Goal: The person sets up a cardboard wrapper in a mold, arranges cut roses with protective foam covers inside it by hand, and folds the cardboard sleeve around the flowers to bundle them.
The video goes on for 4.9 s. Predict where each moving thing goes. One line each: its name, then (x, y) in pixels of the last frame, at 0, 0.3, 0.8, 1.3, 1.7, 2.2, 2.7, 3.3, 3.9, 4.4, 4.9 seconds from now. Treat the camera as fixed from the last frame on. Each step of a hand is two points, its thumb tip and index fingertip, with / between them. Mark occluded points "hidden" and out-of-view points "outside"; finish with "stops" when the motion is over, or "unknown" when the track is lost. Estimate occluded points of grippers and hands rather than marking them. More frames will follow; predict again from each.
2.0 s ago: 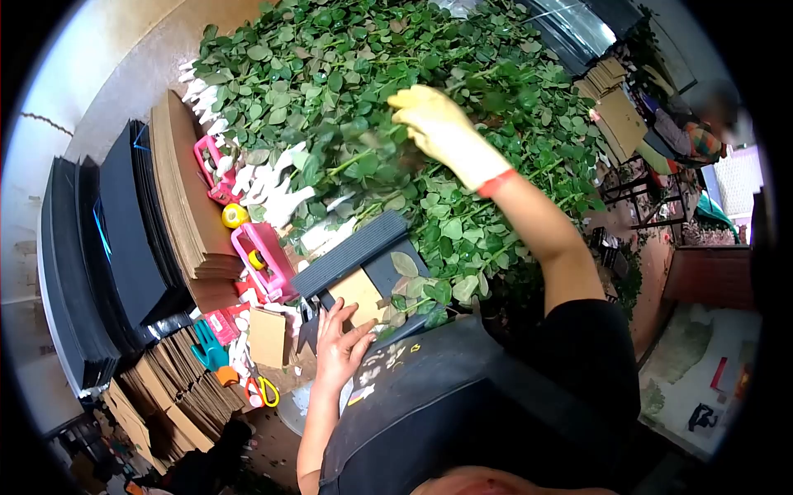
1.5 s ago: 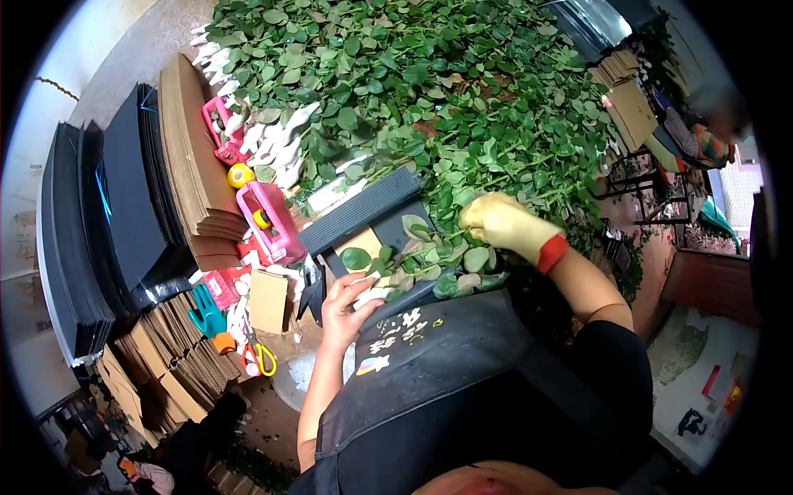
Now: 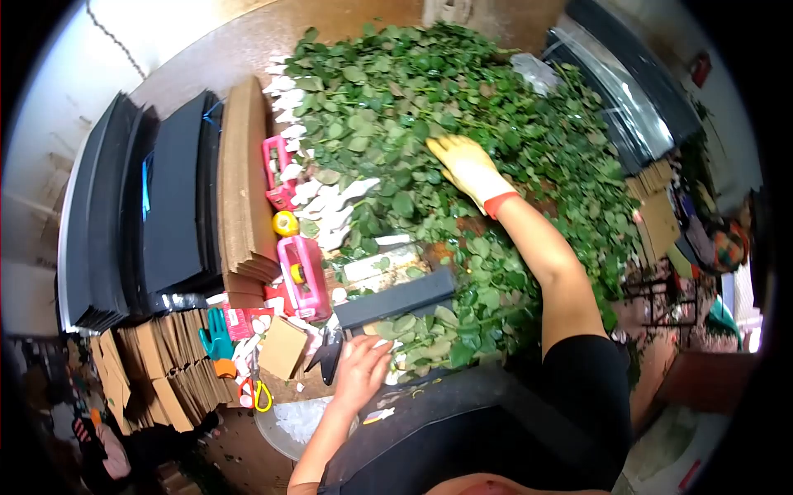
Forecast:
leafy pink rose stem: hidden hidden (374, 114) (448, 304) (439, 323) (423, 314) stops
leafy pink rose stem: hidden hidden hidden (427, 249) (439, 289) (433, 276) (430, 307) (397, 320) (391, 320) (402, 312) (394, 320)
white foam bud covers: hidden hidden hidden hidden (368, 289) (370, 284) (380, 320) (371, 329) (321, 366) (359, 340) (331, 364)
left hand: (385, 359)/(390, 344) (387, 356)/(390, 344) (391, 356)/(391, 344) (387, 358)/(380, 336) (389, 353)/(361, 327) (387, 352)/(374, 325) (387, 353)/(372, 334) (373, 337)/(361, 339) (308, 351)/(313, 361) (362, 334)/(369, 341) (329, 352)/(329, 354)
right hand: (447, 167)/(433, 145) (453, 221)/(446, 218) (397, 109)/(394, 102) (513, 249)/(498, 240) (516, 298)/(501, 287) (493, 273)/(482, 253) (497, 294)/(477, 277) (394, 333)/(401, 315) (398, 331)/(401, 318) (403, 324)/(409, 312) (400, 338)/(403, 314)

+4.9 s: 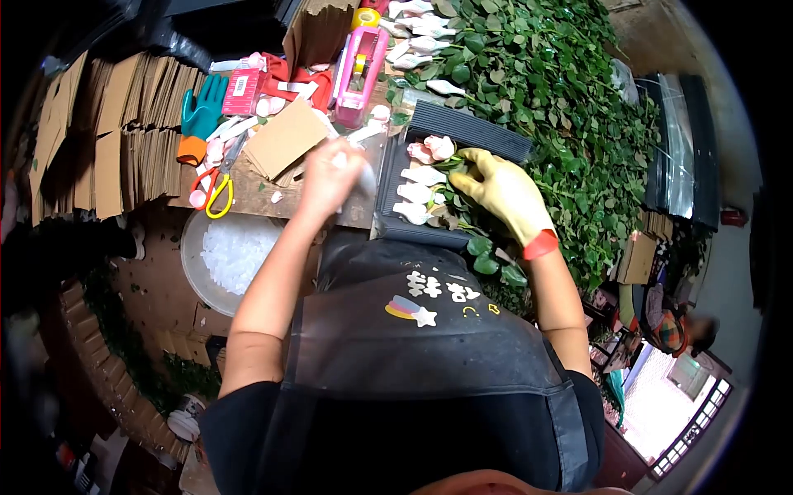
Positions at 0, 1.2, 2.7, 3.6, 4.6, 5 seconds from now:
leafy pink rose stem: (444, 199) (432, 193) (428, 192) (430, 201) stops
leafy pink rose stem: (461, 155) (475, 162) (475, 162) (475, 162) (475, 162) (460, 159)
white foam bud covers: (356, 171) (388, 197) (224, 291) hidden hidden hidden
left hand: (365, 154)/(359, 159) (409, 192)/(401, 200) (256, 275)/(240, 266) (420, 219)/(413, 164) (427, 193)/(415, 175) (428, 190)/(412, 149)
right hand: (457, 176)/(468, 156) (444, 201)/(455, 192) (447, 220)/(447, 218) (445, 204)/(447, 203) (456, 181)/(459, 164) (453, 175)/(459, 173)

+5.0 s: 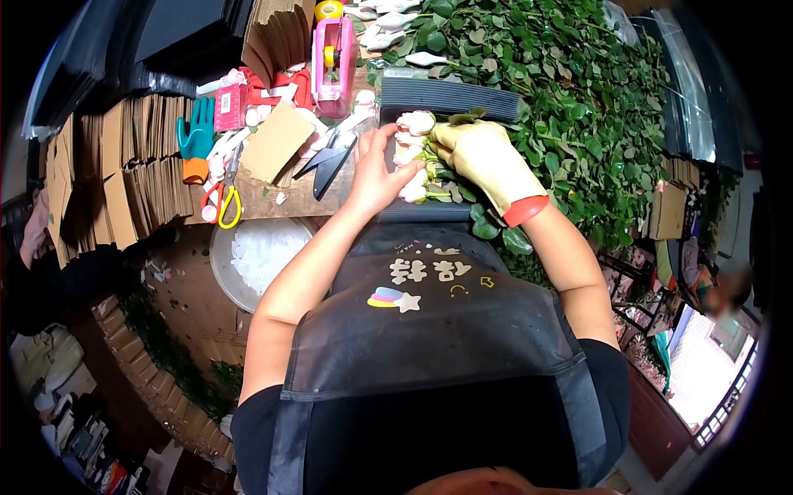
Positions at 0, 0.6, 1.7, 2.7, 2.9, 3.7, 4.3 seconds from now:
black corrugated cardboard wrapper: (449, 100) (449, 100) (449, 100) (449, 100) (449, 100) (449, 100) (449, 201)
small brown cardboard card: (278, 141) (278, 141) (259, 124) (292, 100) (282, 92) (427, 153) (425, 161)
left hand: (419, 165)/(395, 127) (423, 149)/(402, 135) (297, 143)/(288, 125) (311, 130)/(288, 120) (297, 115)/(279, 118) (431, 189)/(436, 129) (429, 182)/(432, 126)
right hand: (440, 145)/(447, 143) (441, 139)/(433, 122) (428, 171)/(427, 138) (431, 171)/(428, 143) (433, 173)/(429, 144) (442, 151)/(450, 166) (480, 237)/(487, 204)

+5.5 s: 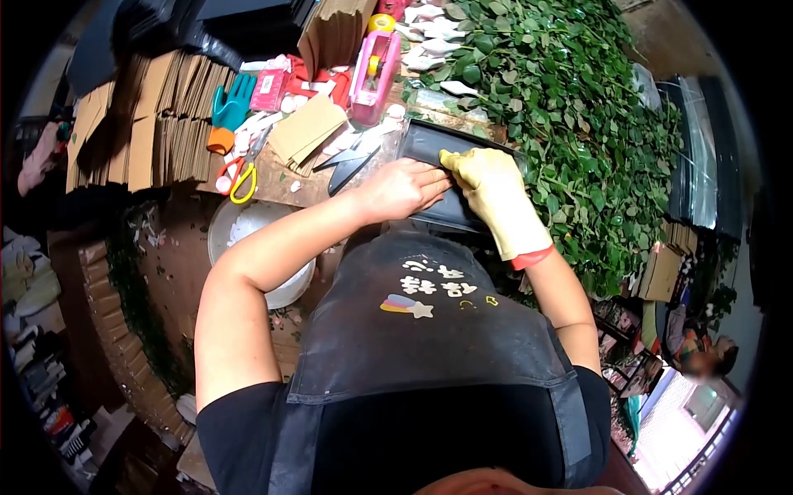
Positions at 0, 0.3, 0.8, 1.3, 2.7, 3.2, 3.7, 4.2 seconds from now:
black corrugated cardboard wrapper: (454, 186) (439, 177) (434, 177) (435, 178) (435, 172) (467, 173) (477, 188) (478, 194)
black stapler: (348, 168) (348, 168) (358, 158) (378, 172) (380, 131) (363, 146) (559, 208) (518, 229)
left hand: (437, 194)/(446, 182) (384, 178)/(384, 166) (359, 190)/(355, 160) (365, 190)/(368, 173) (375, 119)/(377, 114) (366, 180)/(345, 141) (460, 214)/(495, 160) (461, 218)/(485, 177)
right hand: (456, 163)/(449, 155) (463, 187)/(447, 160) (463, 189)/(446, 159) (464, 187)/(445, 156) (466, 186)/(446, 156) (425, 247)/(454, 166) (531, 225)/(557, 203) (514, 263)/(533, 231)

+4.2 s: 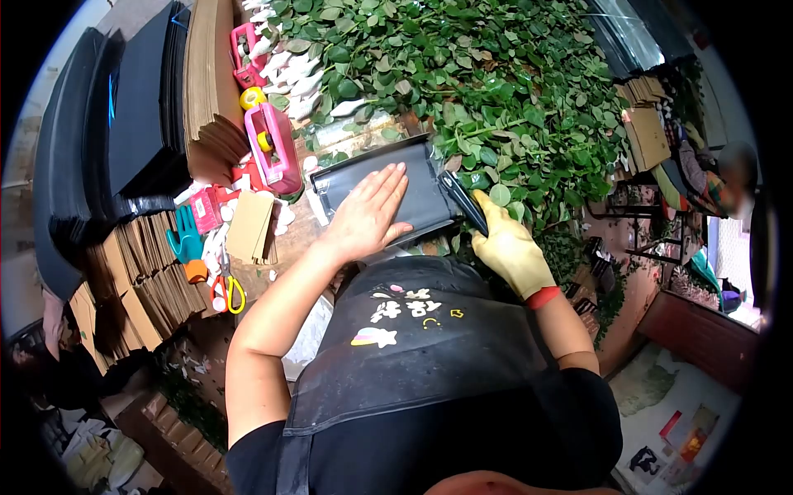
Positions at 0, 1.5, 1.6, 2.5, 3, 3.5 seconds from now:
black corrugated cardboard wrapper: (406, 198) (394, 197) (394, 197) (379, 190) (359, 197) (363, 209)
black stapler: (465, 203) (323, 241) (292, 237) (306, 238) stops
left hand: (408, 227)/(404, 178) (349, 235)/(322, 202) (318, 227)/(293, 205) (468, 175)/(464, 163) (424, 186)/(426, 160) (265, 149)/(266, 160)
right hand: (480, 236)/(484, 194) (428, 267)/(435, 267) (444, 249)/(445, 249) (466, 188)/(463, 187) (476, 195)/(464, 189) (411, 228)/(403, 229)

